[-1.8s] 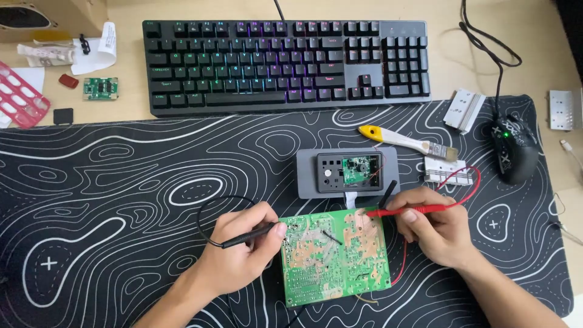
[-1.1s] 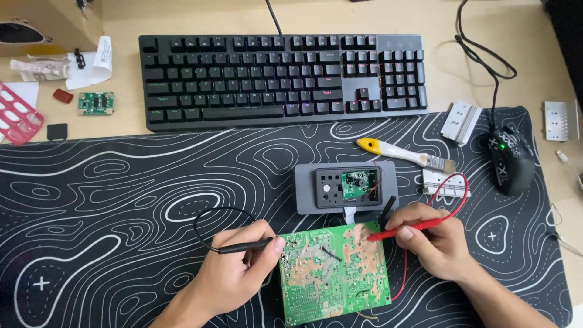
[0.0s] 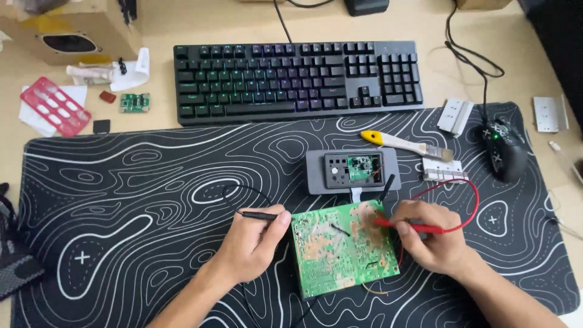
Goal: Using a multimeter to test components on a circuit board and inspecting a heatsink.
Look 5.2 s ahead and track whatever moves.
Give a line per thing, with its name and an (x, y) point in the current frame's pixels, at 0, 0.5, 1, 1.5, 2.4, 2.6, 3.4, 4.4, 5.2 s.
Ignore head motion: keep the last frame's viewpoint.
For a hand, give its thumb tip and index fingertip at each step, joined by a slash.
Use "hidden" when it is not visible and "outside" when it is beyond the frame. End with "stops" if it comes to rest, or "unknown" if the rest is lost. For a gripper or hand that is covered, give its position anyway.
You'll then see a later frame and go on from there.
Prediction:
black multimeter probe: (261, 216) (257, 229) stops
left hand: (286, 214)/(269, 243) (286, 222)/(273, 242) (287, 220)/(279, 238) stops
right hand: (399, 224)/(395, 224) (395, 224)/(389, 222) (400, 222)/(395, 224) (398, 222)/(390, 218) (382, 227)/(380, 215) (381, 229)/(375, 214) (379, 227)/(374, 217) (387, 230)/(382, 218) (389, 227)/(384, 216)

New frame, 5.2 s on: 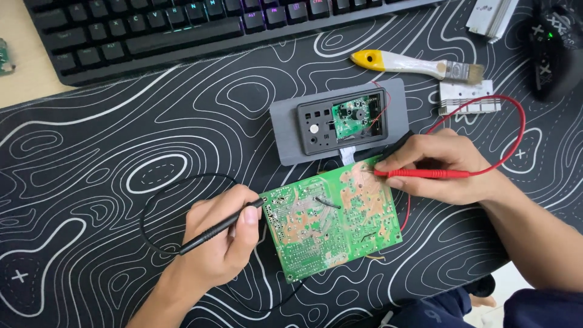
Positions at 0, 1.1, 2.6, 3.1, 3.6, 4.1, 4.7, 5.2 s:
black multimeter probe: (220, 227) (220, 225) (221, 226) (219, 220) (216, 211) (215, 203) (216, 197) (212, 190)
red multimeter probe: (423, 173) (426, 179) (419, 177) (413, 184) (415, 201) (420, 193) (437, 210) (444, 185)
left hand: (251, 209)/(255, 218) (252, 209)/(256, 220) (252, 208)/(254, 221) (254, 207)/(254, 220) (252, 200)/(249, 222) (250, 197)/(249, 220) (245, 195)/(253, 222) (240, 188)/(257, 212)
right hand: (392, 187)/(386, 173) (393, 194)/(381, 184) (385, 187)/(381, 175) (381, 193)/(372, 180) (379, 209)/(367, 192) (387, 197)/(375, 182) (398, 213)/(394, 215) (408, 182)/(411, 188)

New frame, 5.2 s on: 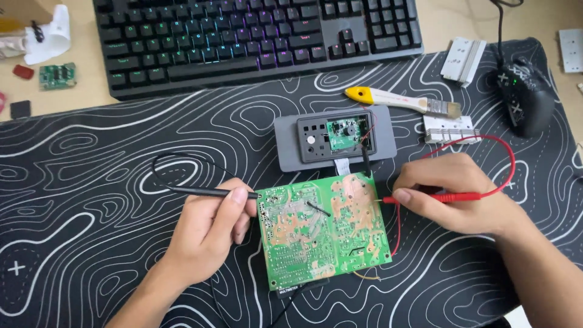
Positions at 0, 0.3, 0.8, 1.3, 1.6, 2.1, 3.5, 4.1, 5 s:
black multimeter probe: (215, 192) (213, 198) (214, 207) (216, 206) (216, 215) (227, 216) (215, 223) (243, 221) (245, 223)
red multimeter probe: (432, 198) (440, 193) (427, 195) (428, 200) (431, 204) (430, 194) (431, 202) (387, 225) (348, 230)
left hand: (241, 191)/(254, 221) (243, 196)/(258, 209) (245, 207)/(252, 202) (245, 205)/(251, 205) (248, 211)/(251, 208) (254, 212)/(254, 203) (247, 215)/(254, 203) (271, 217)/(276, 202) (270, 218)/(277, 206)
right hand: (397, 193)/(402, 204) (405, 198)/(412, 189) (409, 199)/(400, 199) (408, 207)/(400, 206) (409, 209)/(401, 207) (411, 197)/(410, 200) (406, 199)/(406, 195) (372, 228)/(362, 206) (331, 227)/(323, 224)

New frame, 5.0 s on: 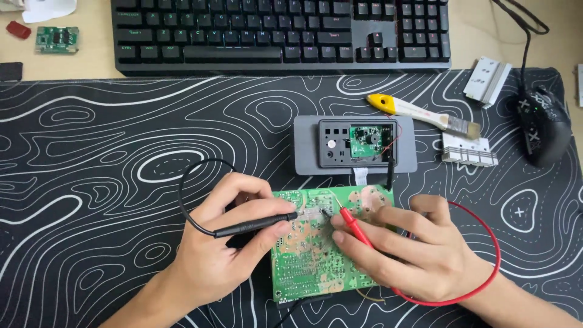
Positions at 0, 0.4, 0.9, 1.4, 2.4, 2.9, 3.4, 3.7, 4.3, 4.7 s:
black multimeter probe: (255, 225) (256, 226) (252, 219) (238, 201) (245, 210) (246, 209) (242, 202) (240, 191) (251, 211) (246, 191)
red multimeter probe: (366, 244) (364, 244) (365, 239) (430, 237) (441, 228) (441, 227) (442, 227) (441, 220) (436, 219) (432, 220)
left hand: (283, 222)/(292, 210) (284, 223)/(291, 209) (279, 221)/(288, 208) (262, 206)/(276, 196) (268, 213)/(281, 195) (271, 211)/(283, 195) (267, 208)/(281, 194) (268, 199)/(282, 193) (276, 216)/(279, 207) (271, 205)/(279, 205)
right hand: (346, 238)/(340, 235) (349, 236)/(343, 234) (363, 248)/(342, 234) (426, 241)/(414, 224) (437, 233)/(428, 212) (436, 233)/(429, 212) (437, 230)/(428, 211) (434, 223)/(420, 208) (430, 223)/(416, 207) (427, 224)/(412, 209)

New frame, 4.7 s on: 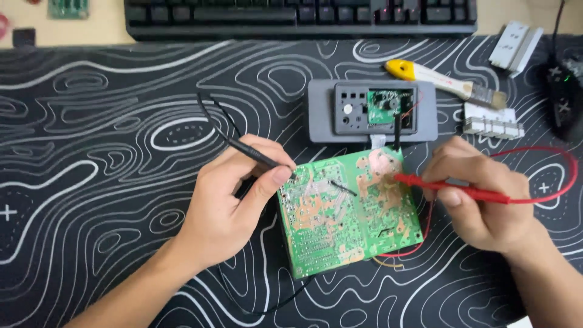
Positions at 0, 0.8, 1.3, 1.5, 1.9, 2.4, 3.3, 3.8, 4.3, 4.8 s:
black multimeter probe: (258, 156) (257, 157) (260, 157) (258, 157) (259, 158) (258, 158) (261, 159) (266, 169) (264, 163) (264, 162)
red multimeter probe: (451, 189) (443, 190) (526, 80) (495, 32) (443, 58) (461, 44) (435, 46) (427, 42) (416, 117) (417, 117)
left hand: (283, 169)/(292, 172) (286, 172)/(294, 170) (285, 173)/(293, 171) (283, 173)/(293, 171) (284, 174)/(294, 172) (284, 173)/(294, 171) (285, 174)/(295, 172) (290, 182)/(302, 174) stops
right hand: (445, 192)/(429, 179) (418, 203)/(411, 190) (511, 71)/(515, 80) (484, 26)/(443, 41) (444, 89)/(432, 101) (463, 52)/(456, 32) (432, 53)/(424, 34) (440, 49)/(430, 50) (396, 144)/(390, 139) (395, 149)/(393, 140)

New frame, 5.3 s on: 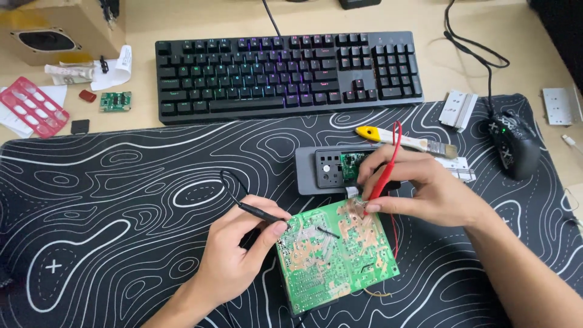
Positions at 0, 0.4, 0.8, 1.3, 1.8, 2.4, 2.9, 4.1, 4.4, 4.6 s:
black multimeter probe: (261, 213) (271, 199) (289, 166) (281, 183) stops
red multimeter probe: (380, 184) (389, 165) (401, 158) (398, 154) (400, 155) (399, 156) (400, 157) (418, 139) (395, 106) (395, 108)
large green circuit board: (336, 254) (346, 243) (358, 222) (357, 224) (355, 222) stops
left hand: (281, 224)/(291, 220) (287, 210)/(298, 205) (306, 178)/(311, 181) (300, 192)/(307, 192) stops
right hand: (370, 209)/(364, 203) (376, 188)/(369, 181) (388, 172)/(380, 160) (386, 171)/(380, 166) (385, 171)/(377, 165) (384, 172)/(378, 167) (384, 174)/(380, 169) (397, 152)/(394, 152) (386, 109)/(365, 96) (387, 109)/(366, 97)

